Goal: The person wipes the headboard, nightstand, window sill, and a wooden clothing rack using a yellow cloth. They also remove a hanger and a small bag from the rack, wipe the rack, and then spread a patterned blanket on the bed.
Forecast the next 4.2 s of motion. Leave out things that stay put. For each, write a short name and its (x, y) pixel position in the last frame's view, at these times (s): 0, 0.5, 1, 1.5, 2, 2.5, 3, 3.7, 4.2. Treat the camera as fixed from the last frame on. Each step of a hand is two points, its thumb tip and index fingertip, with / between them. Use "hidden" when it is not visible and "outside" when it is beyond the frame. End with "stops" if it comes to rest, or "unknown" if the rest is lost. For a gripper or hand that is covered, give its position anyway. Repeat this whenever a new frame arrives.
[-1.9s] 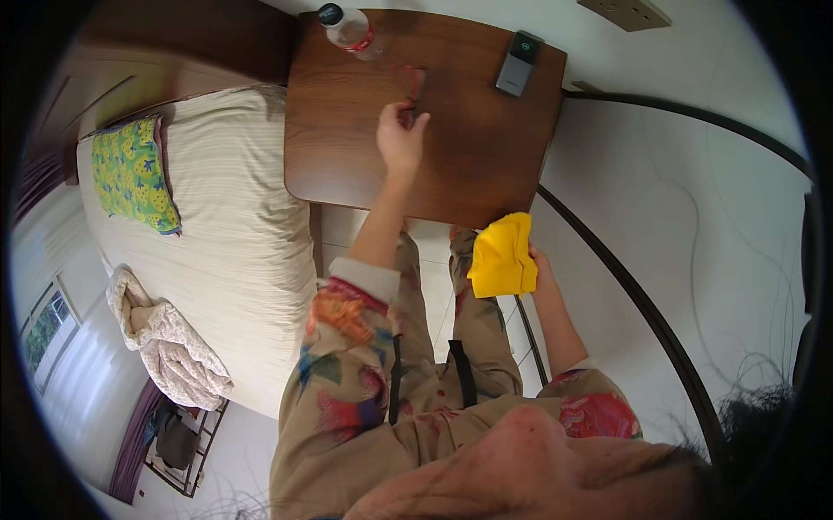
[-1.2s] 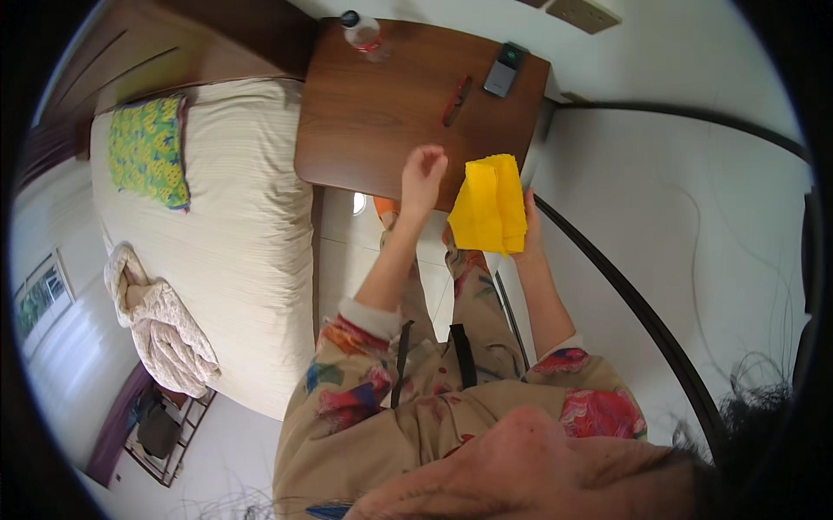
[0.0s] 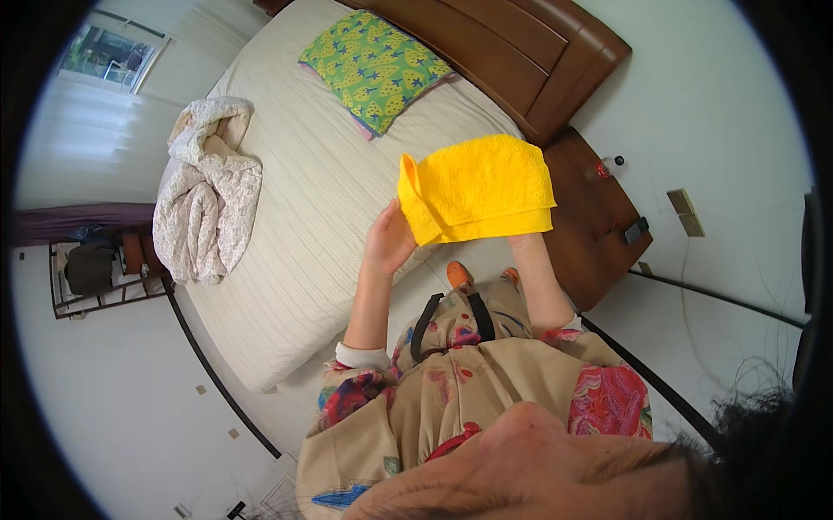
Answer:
yellow cloth: (476, 191) (472, 126) (539, 30) (560, 27) outside outside outside (611, 54) (588, 91)
left hand: (393, 199)/(418, 188) (450, 137)/(456, 125) (411, 119)/(415, 113) (426, 110)/(427, 105) (407, 93)/(394, 85) (414, 106)/(394, 99) (409, 101)/(391, 94) (431, 133)/(426, 119) (465, 165)/(462, 152)
right hand: (525, 171)/(501, 154) (484, 109)/(472, 98) (530, 43)/(522, 18) (549, 37)/(541, 13) outside outside outside (602, 51)/(602, 30) (585, 105)/(574, 83)

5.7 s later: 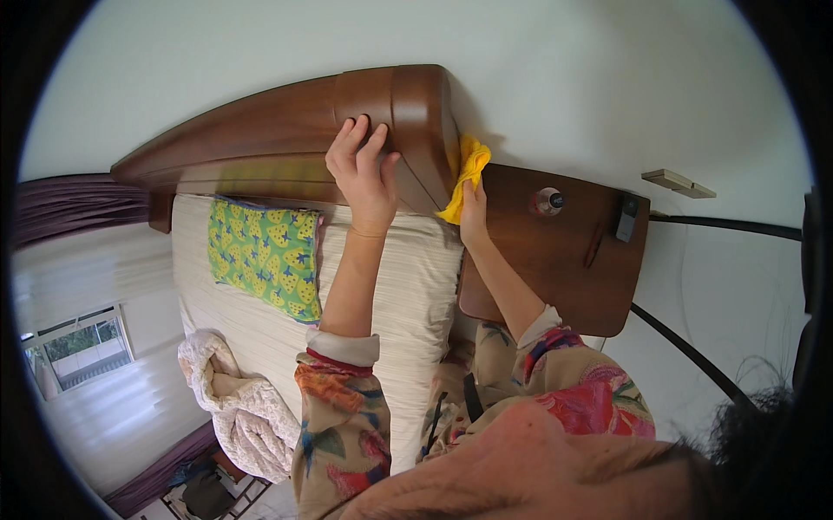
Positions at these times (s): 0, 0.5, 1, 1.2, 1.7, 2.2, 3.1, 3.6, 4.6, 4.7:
yellow cloth: (467, 175) (476, 140) (367, 136) (382, 123) (173, 146) (255, 141) (242, 156) (381, 166) (219, 109) (234, 96)
left hand: (392, 148)/(384, 125) (411, 163)/(402, 142) (326, 297)/(312, 286) (308, 287)/(292, 281) (326, 254)/(310, 257) (321, 252)/(307, 254) (318, 251)/(301, 253) (311, 252)/(297, 255) (379, 332)/(366, 327) (386, 333)/(372, 327)
right hand: (467, 179)/(464, 167) (459, 158)/(478, 128) (379, 148)/(334, 145) (400, 145)/(352, 134) (184, 154)/(167, 156) (267, 149)/(259, 154) (254, 161)/(245, 165) (386, 173)/(376, 173) (231, 119)/(207, 122) (250, 108)/(222, 110)

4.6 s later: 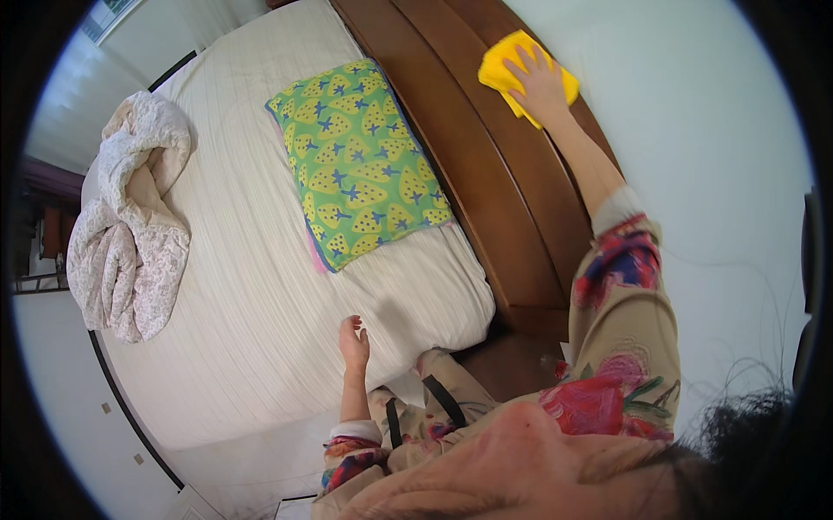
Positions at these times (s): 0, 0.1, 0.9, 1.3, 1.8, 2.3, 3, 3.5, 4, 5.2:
yellow cloth: (526, 78) (562, 118) (439, 401) outside outside outside (116, 481) (87, 452) (65, 395) (48, 241)
left hand: (362, 331)/(358, 318) (368, 338)/(363, 324) (334, 463)/(322, 455) outside outside outside (125, 497)/(125, 489) (86, 457)/(86, 449) (61, 394)/(63, 388) (32, 240)/(34, 236)
right hand: (514, 93)/(507, 63) (548, 134)/(546, 104) (448, 397)/(432, 390) outside outside outside (102, 467)/(105, 469) (86, 436)/(88, 431) (62, 391)/(61, 384) (47, 238)/(48, 231)

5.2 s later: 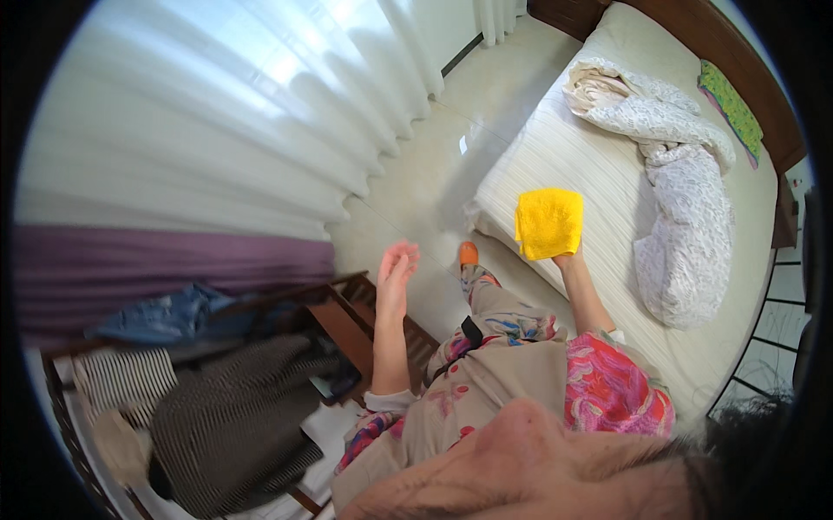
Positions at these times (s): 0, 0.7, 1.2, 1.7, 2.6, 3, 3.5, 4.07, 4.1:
yellow cloth: (548, 224) (505, 51) (569, 60) outside outside outside outside outside outside
left hand: (403, 258)/(405, 248) (386, 77)/(391, 78) outside outside outside outside outside stops
right hand: (570, 208)/(551, 199) (528, 47)/(514, 39) (588, 61)/(582, 53) outside outside outside outside outside outside

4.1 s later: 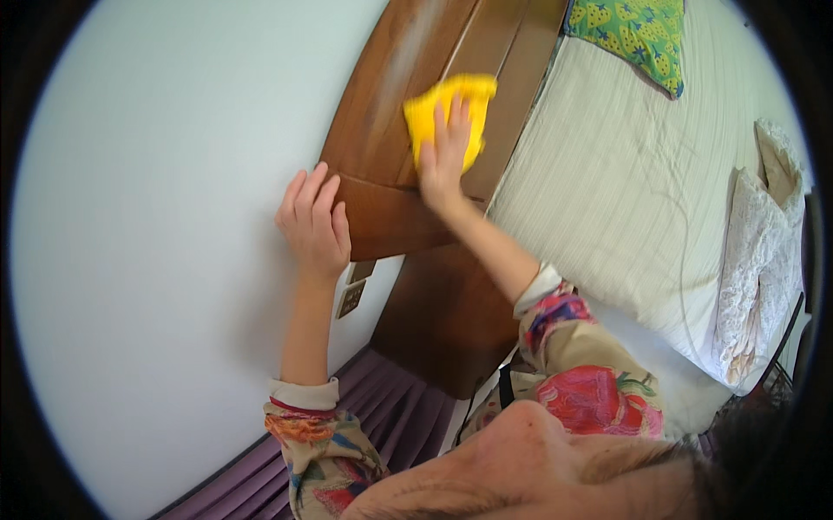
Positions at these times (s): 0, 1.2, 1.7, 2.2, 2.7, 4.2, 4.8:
yellow cloth: (449, 121) outside outside outside outside outside (481, 115)
left hand: (338, 202)/(336, 176) (398, 140)/(402, 108) (451, 23)/outside (447, 28)/outside (441, 34)/outside (455, 17)/outside outside
right hand: (427, 142)/(441, 108) outside outside outside outside outside (454, 133)/(469, 103)

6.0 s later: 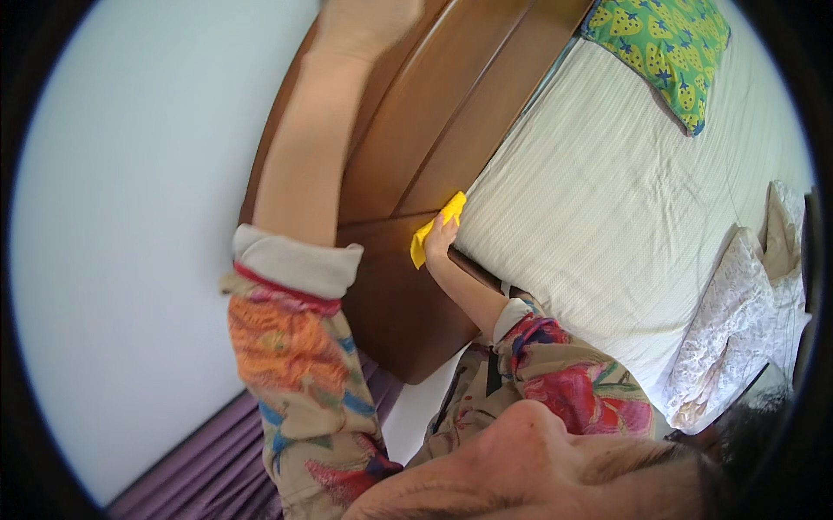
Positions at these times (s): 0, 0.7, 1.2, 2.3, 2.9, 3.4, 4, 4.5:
yellow cloth: (437, 227) (421, 327) (509, 268) (409, 339) (397, 227) (392, 330) (409, 235) (436, 303)
left hand: outside (395, 341)/(403, 324) (364, 345)/(352, 334) (364, 328)/(353, 317) (342, 321)/(328, 311) (336, 325)/(321, 317) (346, 323)/(334, 313) (396, 347)/(388, 340)
right hand: (441, 213)/(451, 211) (445, 314)/(424, 309) (505, 270)/(510, 252) (410, 342)/(403, 337) (392, 231)/(382, 221) (394, 338)/(391, 338) (406, 241)/(399, 231) (442, 308)/(428, 310)

